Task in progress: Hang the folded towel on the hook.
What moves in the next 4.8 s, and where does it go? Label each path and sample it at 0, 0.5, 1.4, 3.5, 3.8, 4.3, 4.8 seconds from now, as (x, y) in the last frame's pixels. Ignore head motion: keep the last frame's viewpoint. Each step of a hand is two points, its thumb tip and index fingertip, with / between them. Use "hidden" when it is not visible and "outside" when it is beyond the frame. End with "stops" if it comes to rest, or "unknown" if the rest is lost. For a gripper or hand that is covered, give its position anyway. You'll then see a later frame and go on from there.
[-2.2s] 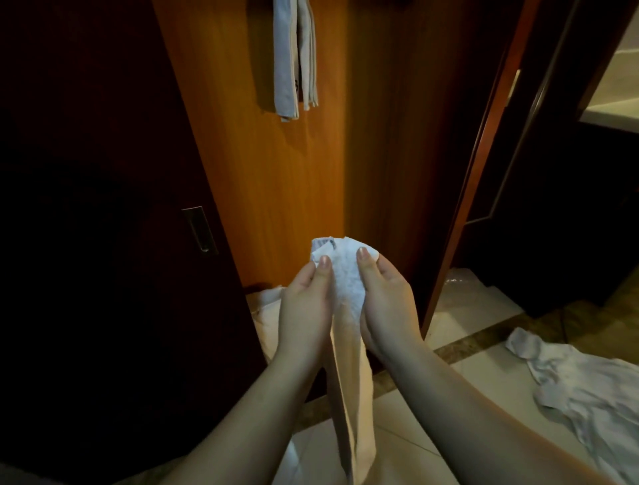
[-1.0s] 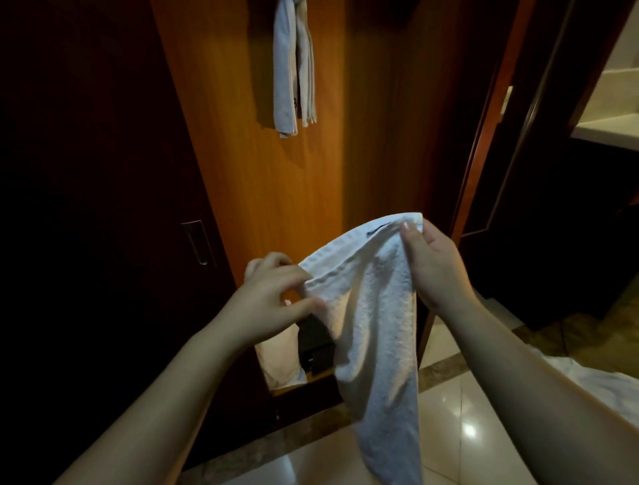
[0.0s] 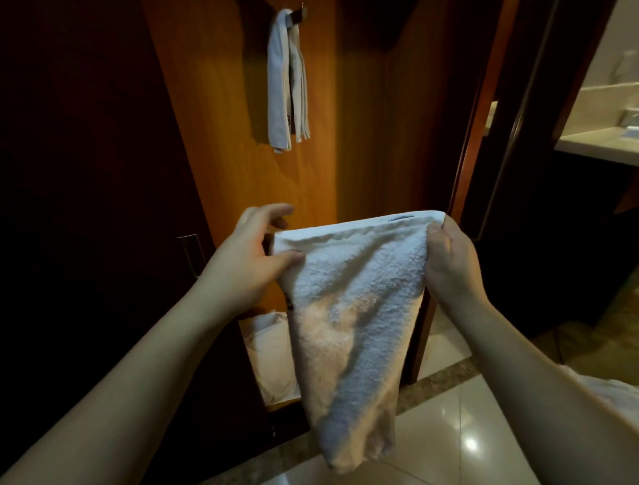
white towel with red flower logo: (351, 325) (352, 318) (342, 322) (327, 325) (341, 332) (363, 339) (344, 328)
left hand: (302, 250)/(297, 208) (283, 217)/(282, 219) (290, 239)/(310, 240) (296, 223)/(313, 223) (319, 245)/(317, 228) (344, 261)/(325, 263) (336, 239)/(333, 245)
right hand: (432, 219)/(409, 223) (429, 201)/(408, 218) (418, 205)/(398, 233) (327, 238)/(319, 233) (336, 234)/(322, 232) (379, 227)/(346, 239) (363, 227)/(340, 228)

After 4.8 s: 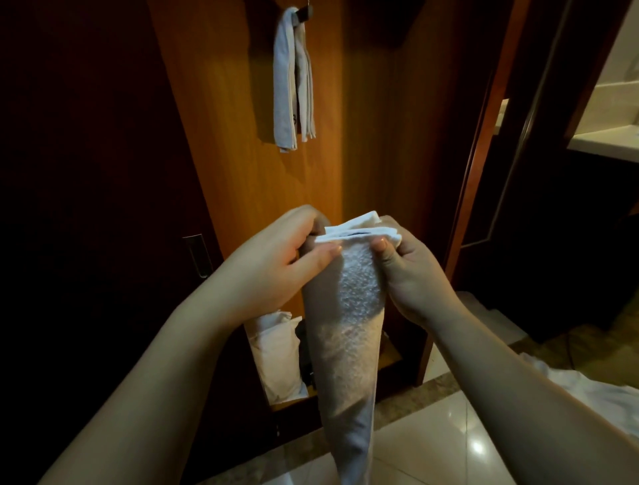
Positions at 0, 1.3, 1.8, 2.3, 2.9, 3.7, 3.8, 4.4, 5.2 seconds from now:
white towel with red flower logo: (346, 335) (311, 317) (307, 296) (316, 297) (332, 299) (347, 329) (351, 333) (376, 350) (389, 223)
left hand: (339, 243)/(335, 249) (295, 199)/(296, 195) (289, 175)/(290, 172) (287, 156)/(289, 150) (267, 160)/(270, 162) (305, 175)/(294, 182) (309, 176)/(296, 183) (325, 225)/(318, 240) (329, 284)/(332, 285)
right hand: (366, 231)/(343, 231) (348, 284)/(328, 297) (318, 301)/(330, 271) (343, 276)/(332, 285) (353, 280)/(364, 251) (365, 367)/(342, 350) (365, 374)/(343, 354) (384, 297)/(355, 295) (397, 183)/(387, 205)

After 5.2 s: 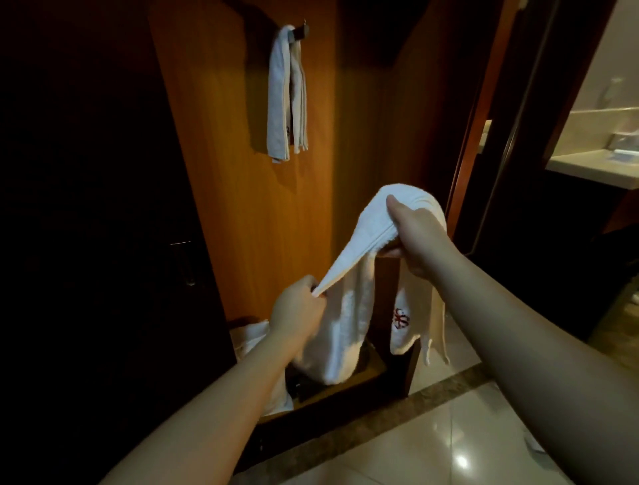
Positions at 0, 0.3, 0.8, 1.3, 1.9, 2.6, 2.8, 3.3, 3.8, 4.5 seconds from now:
white towel with red flower logo: (377, 235) (386, 237) (370, 248) (374, 233) (387, 245) (372, 213) (364, 213) (334, 152) (341, 106) outside
left hand: (318, 293)/(321, 294) (254, 271)/(259, 273) (235, 221)/(237, 218) (224, 237)/(230, 218) (231, 288)/(227, 289) (292, 315)/(282, 305) (312, 254)/(346, 271) (321, 167)/(352, 174) (293, 105)/(296, 108) outside
right hand: (386, 197)/(376, 217) (427, 201)/(422, 215) (450, 222)/(441, 224) (462, 217)/(458, 212) (473, 216)/(453, 218) (414, 178)/(388, 185) (381, 168)/(362, 180) (359, 105)/(340, 123) (392, 80)/(387, 104) outside/(368, 0)

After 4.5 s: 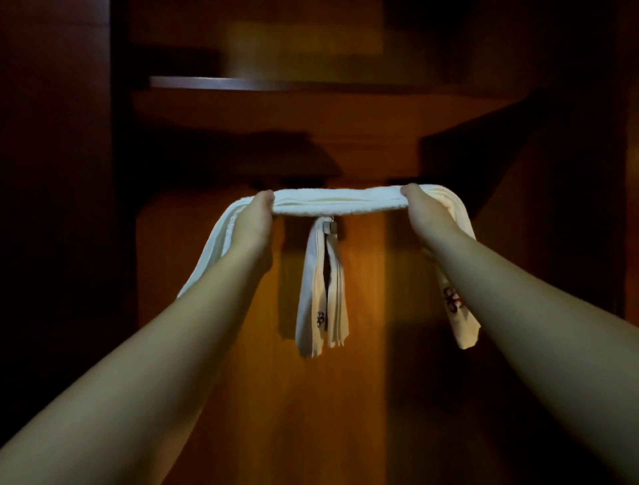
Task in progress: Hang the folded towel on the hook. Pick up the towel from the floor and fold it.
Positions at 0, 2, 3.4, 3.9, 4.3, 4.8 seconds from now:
white towel with red flower logo: (337, 201) (322, 296) hidden hidden hidden hidden
left hand: (273, 194)/(282, 200) (316, 368)/(322, 376) outside unknown
right hand: (406, 184)/(406, 198) (354, 362)/(350, 374) unknown

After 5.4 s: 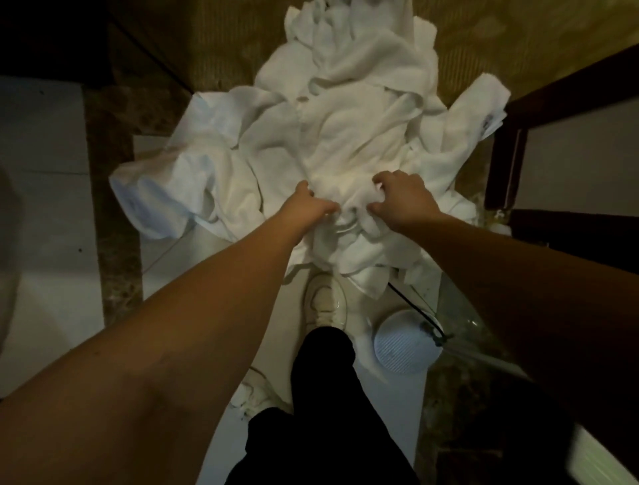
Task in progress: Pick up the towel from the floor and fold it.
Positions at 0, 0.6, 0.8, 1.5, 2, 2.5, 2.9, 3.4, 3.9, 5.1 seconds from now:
white towel with red flower logo: (384, 185) (367, 207) (316, 232) hidden hidden hidden hidden hidden hidden hidden
left hand: (337, 207)/(311, 186) (323, 263)/(324, 254) (275, 279)/(276, 275) unknown
right hand: (365, 205)/(375, 179) (372, 257)/(375, 226) (296, 271)/(251, 183) unknown

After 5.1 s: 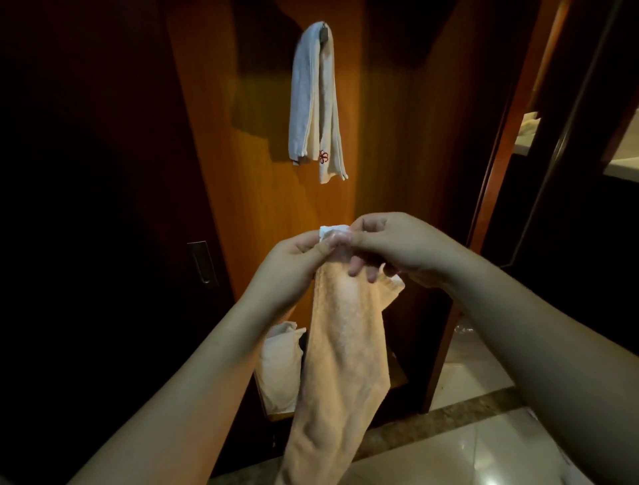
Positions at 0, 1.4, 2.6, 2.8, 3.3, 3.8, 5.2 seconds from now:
white towel with red flower logo: (341, 360) (320, 340) (334, 358) (335, 347) (330, 370) (319, 388) (338, 370)
left hand: (338, 233)/(351, 236) (269, 228)/(282, 234) (264, 239)/(284, 239) (254, 240)/(276, 237) (267, 271)/(284, 278) (286, 323)/(301, 329) (317, 282)/(320, 263)
right hand: (337, 236)/(338, 245) (395, 245)/(395, 239) (413, 242)/(386, 249) (410, 231)/(381, 240) (369, 260)/(354, 268) (347, 324)/(341, 325) (349, 242)/(330, 264)

